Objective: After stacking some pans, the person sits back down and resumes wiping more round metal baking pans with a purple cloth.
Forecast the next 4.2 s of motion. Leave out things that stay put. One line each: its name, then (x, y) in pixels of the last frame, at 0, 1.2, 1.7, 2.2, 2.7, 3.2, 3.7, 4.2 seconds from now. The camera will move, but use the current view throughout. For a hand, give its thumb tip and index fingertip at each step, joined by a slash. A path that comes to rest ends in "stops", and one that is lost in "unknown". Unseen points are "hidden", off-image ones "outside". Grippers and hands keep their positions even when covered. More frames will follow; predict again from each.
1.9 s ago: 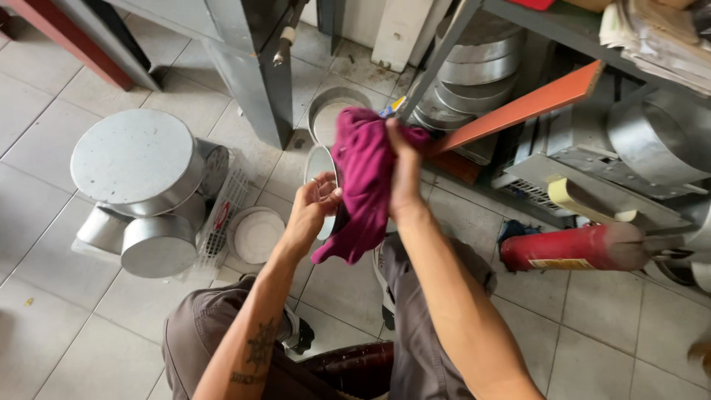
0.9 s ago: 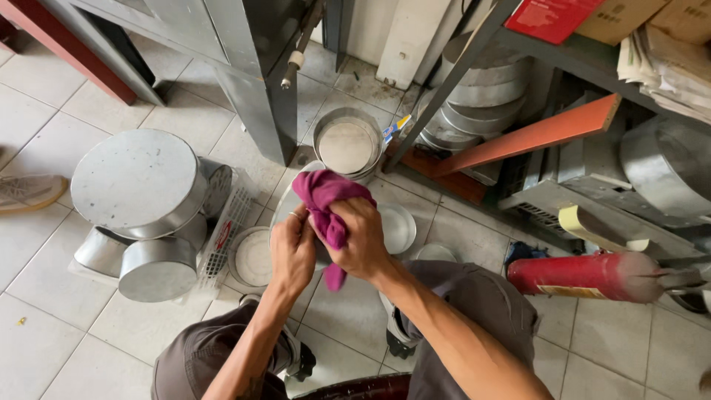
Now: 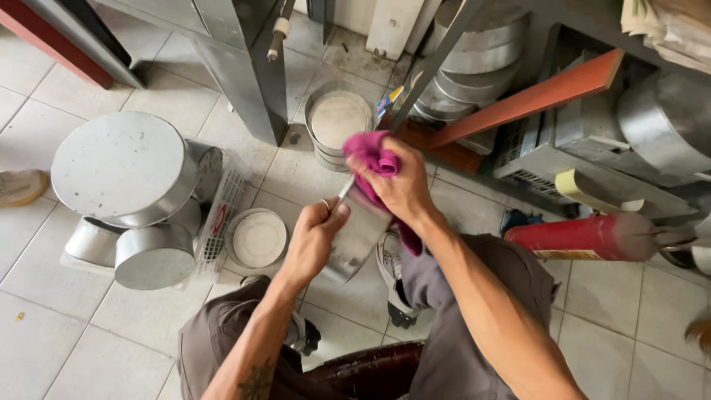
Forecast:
purple cloth: (372, 158) (367, 176) (357, 229) (339, 203) (338, 171) (366, 161) (389, 269) (371, 247)
round metal baking pan: (355, 228) (329, 228) (305, 187) (311, 179) (317, 216) (346, 219) (351, 202) (362, 210)
left hand: (349, 215)/(344, 241) (310, 217)/(321, 226) (260, 202)/(275, 211) (277, 203)/(288, 221) (297, 217)/(306, 233) (329, 223)/(324, 250) (304, 175)/(300, 174) (334, 209)/(326, 175)
right hand: (343, 178)/(351, 181) (345, 202)/(340, 214) (371, 181)/(347, 189) (334, 224)/(327, 220) (344, 177)/(335, 192) (352, 176)/(360, 194) (350, 258)/(360, 244) (356, 189)/(353, 195)

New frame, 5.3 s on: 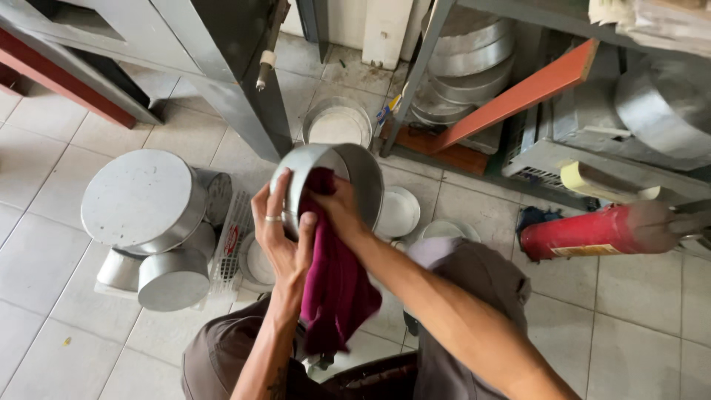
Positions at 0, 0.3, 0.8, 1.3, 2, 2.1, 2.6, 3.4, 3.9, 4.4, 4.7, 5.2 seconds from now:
purple cloth: (331, 272) (333, 254) (325, 273) (363, 233) (360, 238) (370, 203) (352, 240) (360, 231) (367, 209) (314, 264) (353, 247) (334, 233)
round metal baking pan: (330, 191) (316, 188) (296, 211) (294, 221) (310, 225) (316, 224) (308, 218) (322, 213) (332, 241) (290, 194) (261, 196) (299, 206)
left hand: (314, 223)/(284, 180) (302, 217)/(272, 174) (294, 254)/(267, 204) (295, 250)/(270, 203) (280, 236)/(271, 198) (285, 231)/(277, 195) (300, 233)/(283, 188) (312, 241)/(291, 191) (322, 234)/(315, 185) (273, 252)/(232, 207) (246, 255)/(199, 196) (290, 255)/(259, 200)
right hand: (297, 196)/(300, 191) (302, 186)/(312, 183) (308, 275)/(314, 280) (340, 231)/(338, 230) (355, 246)/(362, 241) (360, 224)/(364, 225) (344, 218)/(346, 219) (355, 213)/(366, 216) (343, 199)/(350, 192) (316, 233)/(326, 233) (340, 254)/(343, 250) (336, 259)/(331, 251)

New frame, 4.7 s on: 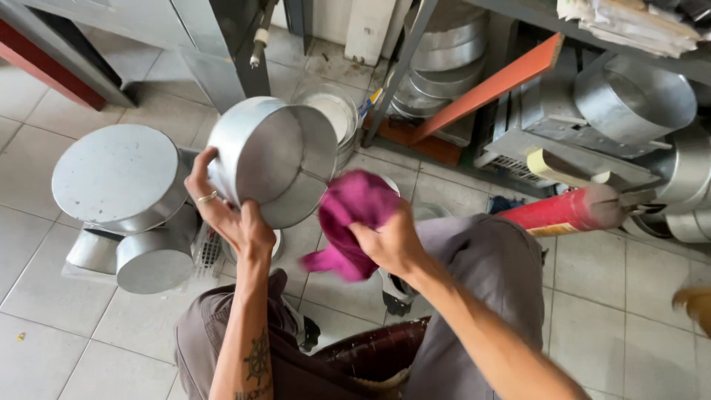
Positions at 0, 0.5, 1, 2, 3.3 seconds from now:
purple cloth: (353, 220) (330, 213) (327, 229) (347, 208) (385, 205)
round metal baking pan: (272, 161) (307, 174) (305, 177) (334, 180) (340, 220)
left hand: (254, 219)/(213, 157) (296, 222)/(269, 166) (295, 220)/(268, 167) (308, 188)/(285, 157) (346, 232)/(335, 230)
right hand: (340, 227)/(343, 223) (332, 238)/(326, 231) (329, 231)/(325, 236) (328, 188)/(326, 189) (374, 206)/(367, 188)

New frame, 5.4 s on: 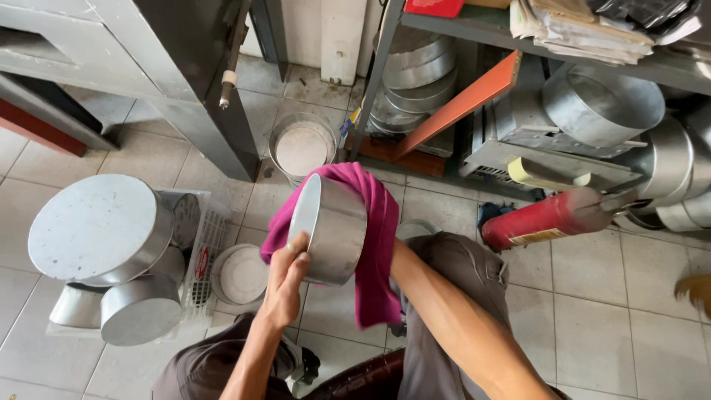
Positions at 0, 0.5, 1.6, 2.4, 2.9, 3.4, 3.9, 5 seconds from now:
purple cloth: (372, 228) (320, 219) (330, 230) (346, 247) (324, 244) (310, 232) (318, 265) (342, 271)
round metal baking pan: (328, 229) (287, 230) (293, 239) (312, 241) (292, 281) (268, 244) (269, 216) (312, 242)
left hand: (306, 263)/(307, 265) (294, 247)/(303, 255) (286, 237)/(294, 240) (280, 254)/(284, 275) (287, 249)/(292, 261) (251, 240)/(253, 264) (244, 239)/(252, 238) (287, 261)/(296, 277)
right hand: (305, 228)/(287, 233) (307, 235)/(304, 234) (293, 243)/(302, 255) (324, 196)/(315, 186) (304, 247)/(299, 242) (291, 270)/(294, 269) (316, 223)/(306, 240) (313, 207)/(308, 202)

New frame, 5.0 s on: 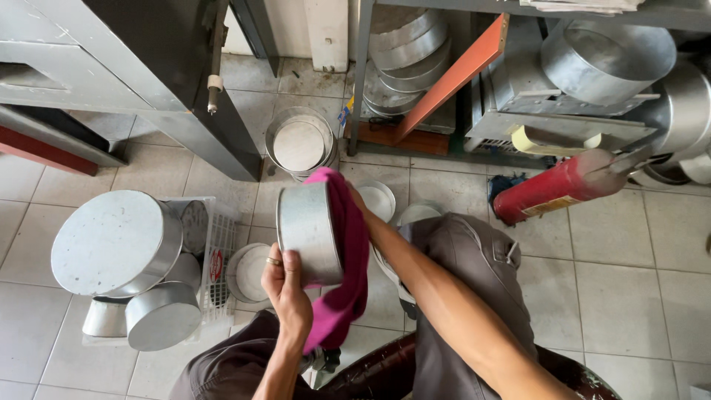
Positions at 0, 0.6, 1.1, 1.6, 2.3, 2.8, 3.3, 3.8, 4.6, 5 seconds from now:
purple cloth: (347, 258) (335, 237) (345, 227) (340, 187) (340, 195) (332, 193) (330, 193) (326, 194) (337, 198) (399, 137)
round metal baking pan: (309, 233) (240, 202) (235, 260) (242, 272) (239, 272) (240, 276) (244, 273) (239, 272) stops
left hand: (286, 255)/(298, 269) (267, 211)/(262, 222) (274, 260)/(269, 265) (279, 273)/(277, 279) (273, 288)/(267, 286) (274, 288)/(270, 282) (277, 284)/(272, 278) (277, 284)/(267, 280) (302, 239)/(294, 236) (366, 236)/(362, 222)
right hand: (310, 198)/(305, 193) (332, 227)/(335, 235) (348, 211)/(361, 226) (335, 194)/(354, 209) (336, 201)/(360, 215) (328, 198)/(351, 211) (325, 200)/(348, 212) (325, 203)/(347, 215) (328, 224)/(337, 235) (391, 136)/(396, 141)

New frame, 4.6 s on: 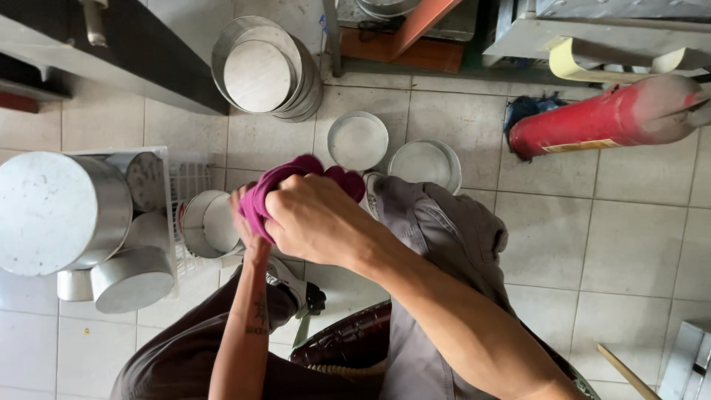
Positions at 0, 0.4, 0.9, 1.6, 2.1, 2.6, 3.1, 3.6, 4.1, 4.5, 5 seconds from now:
purple cloth: (287, 187) (365, 106) (365, 68) (373, 153) (240, 193) (278, 279) (254, 195) (215, 265) (246, 248) (211, 284) (292, 214)
round metal baking pan: (358, 141) (358, 141) (321, 129) (200, 257) (41, 375) (42, 365) outside outside outside (41, 327) (52, 335)
left hand: (272, 202)/(265, 197) (356, 183)/(352, 165) (350, 173)/(348, 174) (227, 194)/(233, 194) (233, 235)/(240, 241) (167, 203)/(181, 195) (117, 234)/(103, 176) (117, 247)/(83, 186) (134, 245)/(107, 185) (148, 230)/(134, 175) (161, 231)/(135, 174)
right hand: (273, 227)/(288, 236) (352, 105)/(360, 112) (371, 67)/(382, 101) (311, 177)/(307, 161) (208, 174)/(217, 188) (225, 215)/(257, 230) (275, 141)/(273, 150) (180, 266)/(180, 273) (234, 188)/(233, 186) (178, 299)/(195, 288) (249, 166)/(251, 167)

